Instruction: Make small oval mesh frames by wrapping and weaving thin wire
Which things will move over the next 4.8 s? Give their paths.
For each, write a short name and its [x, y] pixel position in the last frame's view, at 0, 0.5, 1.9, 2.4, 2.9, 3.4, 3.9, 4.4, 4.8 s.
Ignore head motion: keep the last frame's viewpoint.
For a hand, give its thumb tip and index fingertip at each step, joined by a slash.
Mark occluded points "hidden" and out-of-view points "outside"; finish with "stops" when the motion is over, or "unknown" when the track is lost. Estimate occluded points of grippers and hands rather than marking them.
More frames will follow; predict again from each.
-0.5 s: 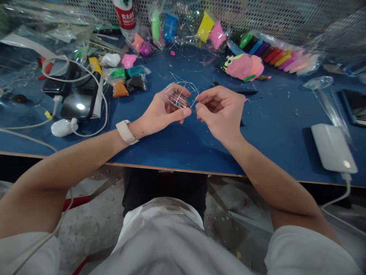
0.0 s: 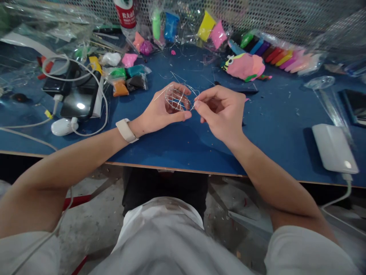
oval wire mesh frame: [181, 99] [181, 99] [184, 90] [187, 88] [187, 87] [185, 90] [184, 89] [186, 87] [190, 80]
left hand: [196, 116]/[188, 96] [197, 118]/[189, 95] [193, 110]/[184, 93] [193, 112]/[178, 90] [191, 115]/[180, 90] [193, 109]/[180, 106] [191, 108]/[181, 106] [188, 106]/[184, 109] [193, 102]/[182, 100]
right hand: [191, 99]/[195, 103] [191, 101]/[192, 107] [191, 99]/[193, 102] [191, 96]/[194, 101] [190, 99]/[196, 103] [189, 101]/[192, 103] [187, 102]/[187, 107] [187, 100]/[189, 104] [189, 95]/[190, 98]

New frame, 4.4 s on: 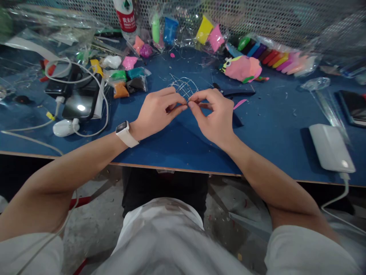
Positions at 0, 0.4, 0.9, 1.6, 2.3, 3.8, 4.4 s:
oval wire mesh frame: [185, 89] [189, 82] [194, 77] [170, 56] [172, 56] [168, 49] [170, 54]
left hand: [187, 107]/[183, 110] [192, 103]/[181, 102] [194, 96]/[186, 97] [171, 79]/[169, 87] [176, 83]/[170, 86] [169, 70]/[166, 76] [170, 78]/[163, 84]
right hand: [186, 102]/[188, 105] [187, 96]/[188, 100] [194, 93]/[193, 97] [173, 79]/[172, 84] [175, 82]/[172, 86] [171, 85]/[164, 81] [170, 88]/[162, 83]

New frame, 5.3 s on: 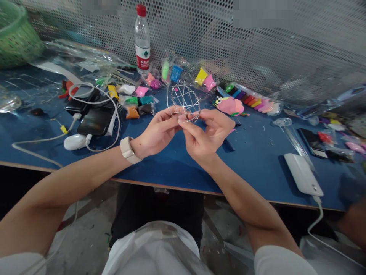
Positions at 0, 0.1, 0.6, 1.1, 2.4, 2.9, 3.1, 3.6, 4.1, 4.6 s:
oval wire mesh frame: [185, 102] [185, 102] [184, 102] [192, 98] [184, 116] [185, 116] [184, 116] [183, 118] [182, 120] [178, 122]
left hand: [188, 115]/[183, 118] [187, 114]/[183, 117] [186, 115]/[179, 116] [188, 117]/[187, 114] [189, 119]/[182, 111] [189, 119]/[178, 117] [188, 119]/[180, 115] [189, 120]/[182, 120] stops
right hand: [182, 122]/[175, 123] [183, 123]/[175, 123] [185, 121]/[176, 121] [197, 113]/[193, 112] [191, 119]/[192, 122] [190, 118]/[192, 122] [189, 119]/[192, 122] [188, 120]/[189, 125] stops

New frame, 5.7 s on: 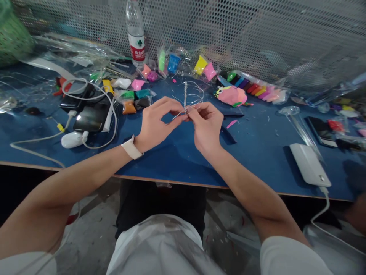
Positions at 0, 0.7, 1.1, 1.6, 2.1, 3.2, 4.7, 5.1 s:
oval wire mesh frame: [192, 96] [183, 88] [180, 88] [180, 95] [178, 97] [182, 93] [182, 88] [181, 88]
left hand: [185, 114]/[185, 114] [187, 103]/[178, 112] [186, 102]/[179, 113] [182, 111]/[177, 111] [181, 113]/[177, 114] [178, 107]/[171, 94] [183, 110]/[170, 95] [183, 109]/[169, 94]
right hand: [185, 103]/[191, 110] [184, 105]/[184, 111] [182, 104]/[184, 109] [183, 104]/[189, 110] [179, 108]/[188, 110] [182, 108]/[180, 113] [186, 107]/[185, 111] [185, 109]/[184, 112]

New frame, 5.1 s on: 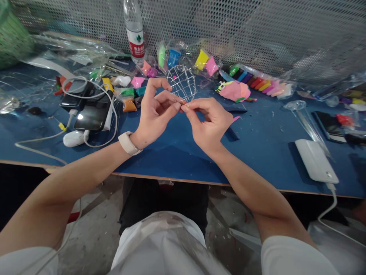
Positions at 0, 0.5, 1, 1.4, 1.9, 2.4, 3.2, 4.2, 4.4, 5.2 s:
oval wire mesh frame: [181, 83] [181, 83] [184, 80] [179, 85] [177, 86] [183, 99] [183, 105] stops
left hand: [183, 106]/[169, 91] [183, 104]/[169, 90] [185, 102]/[180, 105] [183, 101]/[177, 105] [178, 102]/[176, 106] [170, 94]/[173, 96] [179, 107]/[176, 107] [182, 109]/[177, 109] [183, 109]/[179, 103] [182, 112]/[178, 110]
right hand: [186, 105]/[185, 108] [185, 108]/[181, 110] [186, 108]/[180, 109] [185, 112]/[175, 112] [182, 107]/[175, 111] [187, 104]/[196, 104] [190, 103]/[189, 103] [180, 114]/[180, 116] [181, 115]/[181, 117] [181, 118]/[184, 116]

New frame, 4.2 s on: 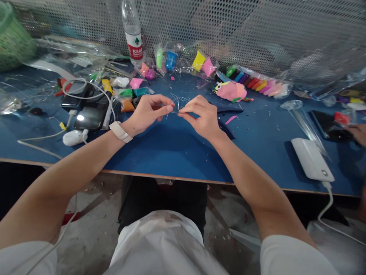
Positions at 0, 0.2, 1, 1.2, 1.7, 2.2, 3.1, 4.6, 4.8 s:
left hand: [177, 108]/[173, 108] [178, 108]/[175, 102] [177, 111]/[174, 110] [178, 114]/[175, 111] [176, 110]/[173, 109] [177, 116]/[175, 110] [177, 115]/[175, 114] [180, 119]/[178, 113] [179, 124]/[180, 113]
right hand: [177, 114]/[176, 115] [177, 114]/[177, 116] [177, 117]/[180, 115] [178, 116]/[181, 114] [177, 116]/[180, 116] [177, 118]/[181, 116] [180, 111]/[184, 97] [181, 120]/[182, 105] [182, 121]/[183, 106]

